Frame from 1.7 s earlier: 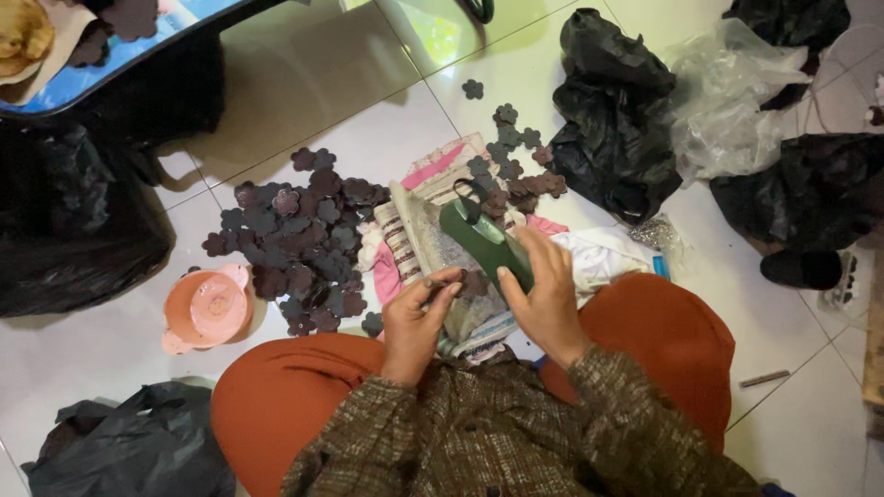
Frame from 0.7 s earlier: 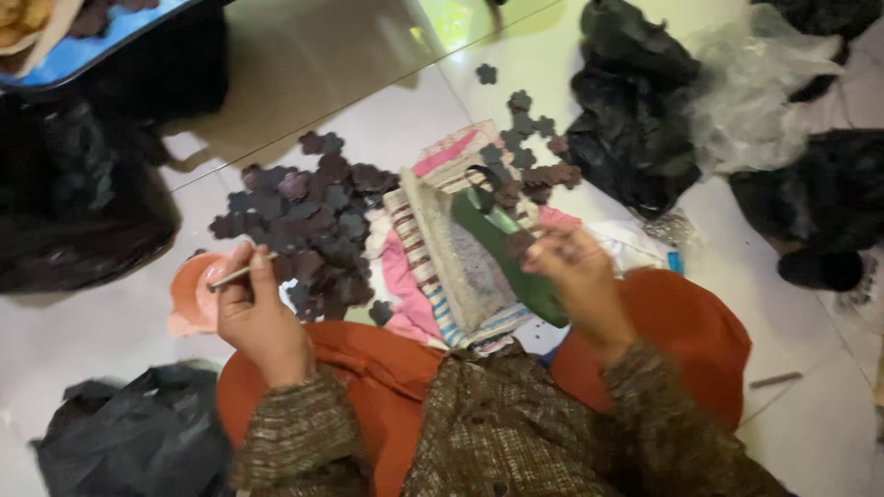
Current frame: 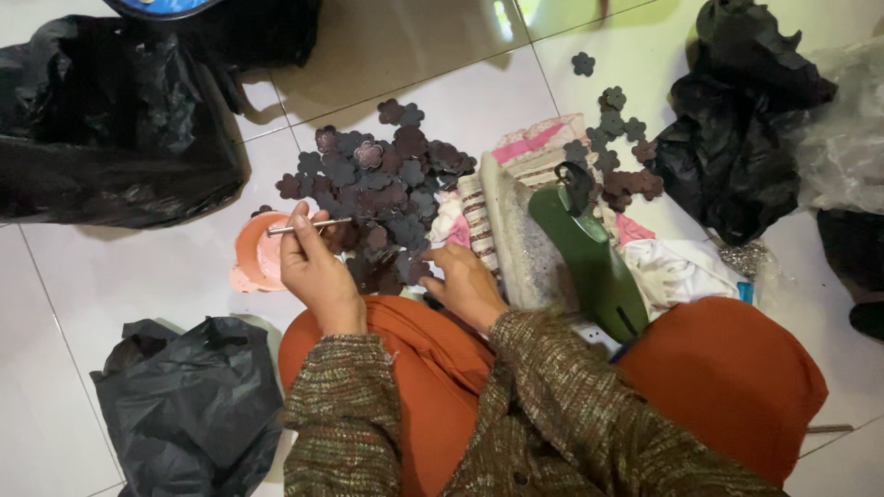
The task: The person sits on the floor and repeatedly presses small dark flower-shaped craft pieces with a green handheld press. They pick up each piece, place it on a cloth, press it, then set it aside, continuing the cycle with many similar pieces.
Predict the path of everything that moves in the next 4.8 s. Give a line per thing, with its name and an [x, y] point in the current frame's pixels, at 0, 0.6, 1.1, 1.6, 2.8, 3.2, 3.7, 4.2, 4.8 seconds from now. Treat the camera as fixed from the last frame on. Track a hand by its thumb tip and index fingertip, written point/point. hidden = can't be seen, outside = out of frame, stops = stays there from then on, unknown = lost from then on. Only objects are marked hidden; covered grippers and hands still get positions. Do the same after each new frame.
green handheld press: [587, 262] [587, 262] [587, 262] [587, 262] [582, 243] [579, 245] [585, 241] [592, 306] outside
thin metal punch: [309, 225] [321, 222] [320, 221] [331, 218] [487, 253] [503, 261] [527, 273] [533, 270] [539, 267]
dark flower-shaped piece: [434, 293] [439, 296] [433, 292] [545, 262] [570, 278] [570, 278] [570, 278] hidden hidden
left hand: [299, 220]/[307, 203] [310, 216]/[319, 200] [311, 213]/[320, 201] [328, 208]/[336, 195] [498, 260]/[502, 252] [510, 268]/[516, 261] [528, 280]/[537, 271] [519, 288]/[517, 281] [536, 270]/[537, 263]
right hand: [426, 282]/[427, 258] [443, 305]/[443, 285] [433, 299]/[435, 281] [548, 273]/[546, 259] [573, 266]/[605, 226] [569, 268]/[595, 231] [560, 293]/[604, 233] [574, 362]/[624, 293] [649, 383]/[699, 308]

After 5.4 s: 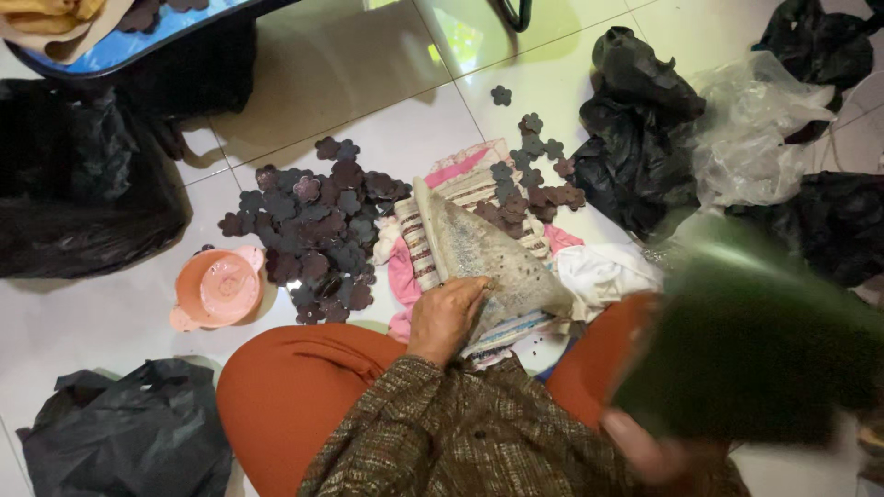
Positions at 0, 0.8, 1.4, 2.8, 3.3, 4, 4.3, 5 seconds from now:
green handheld press: [746, 338] [557, 313] [510, 261] [505, 263] [505, 263] [505, 263] [505, 263] [525, 282]
thin metal punch: [488, 287] [489, 287] [473, 281] [240, 269] [266, 267] [325, 246] [350, 253] [432, 279]
left hand: [483, 294]/[486, 283] [484, 296]/[484, 288] [479, 289]/[482, 277] [238, 264]/[231, 248] [266, 260]/[261, 247] [324, 243]/[322, 229] [360, 256]/[359, 243] [444, 286]/[447, 278]
right hand: [591, 387]/[626, 315] [528, 363]/[567, 292] [508, 299]/[541, 250] [502, 220]/[509, 193] [362, 283]/[357, 274] [476, 283]/[477, 280] [468, 278]/[462, 266] [515, 316]/[528, 263]

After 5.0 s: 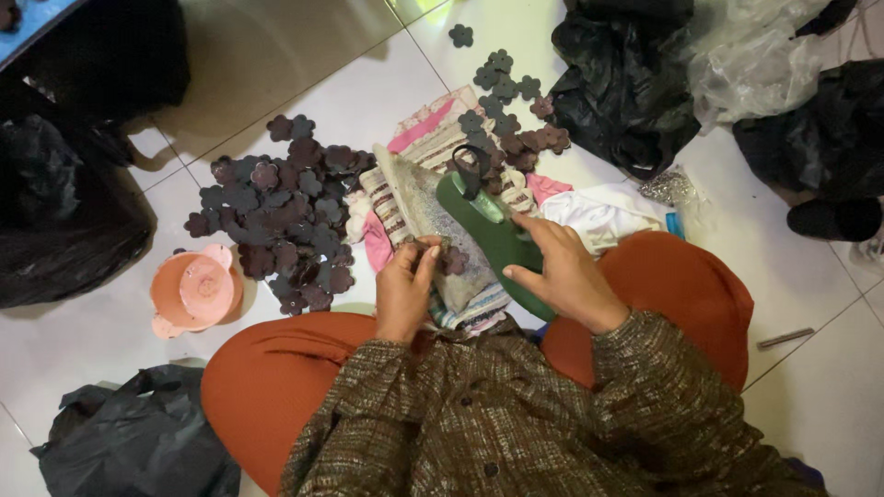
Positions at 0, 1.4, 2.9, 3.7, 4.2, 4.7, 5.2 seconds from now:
green handheld press: [497, 239] [572, 216] [588, 254] [634, 332] [485, 212] [489, 223] [489, 223]
thin metal punch: [421, 246] [466, 254] [472, 252] [471, 252] [465, 251] [452, 264] [367, 248]
dark flower-shaped piece: [453, 260] hidden hidden hidden hidden [472, 248] [473, 262]
left hand: [434, 251]/[437, 243] [456, 271]/[466, 252] [465, 262]/[471, 248] [464, 262]/[463, 255] [467, 255]/[470, 243] [465, 262]/[464, 249] [375, 245]/[382, 242]
right hand: [509, 273]/[517, 215] [544, 332]/[572, 260] [560, 356]/[589, 293] [535, 349]/[573, 266] [497, 267]/[529, 197] [484, 257]/[490, 220] [488, 261]/[493, 226]

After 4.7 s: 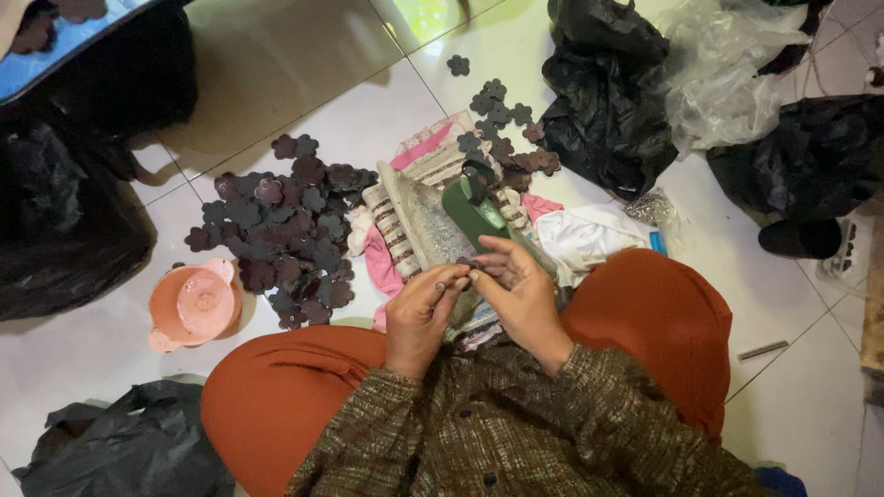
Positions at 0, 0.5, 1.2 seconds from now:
thin metal punch: [447, 282] [363, 266] [218, 283]
left hand: [460, 280]/[459, 267] [372, 263]/[378, 260] [208, 284]/[212, 264]
right hand: [478, 275]/[483, 240] [481, 279]/[486, 245] [537, 166]/[563, 122]

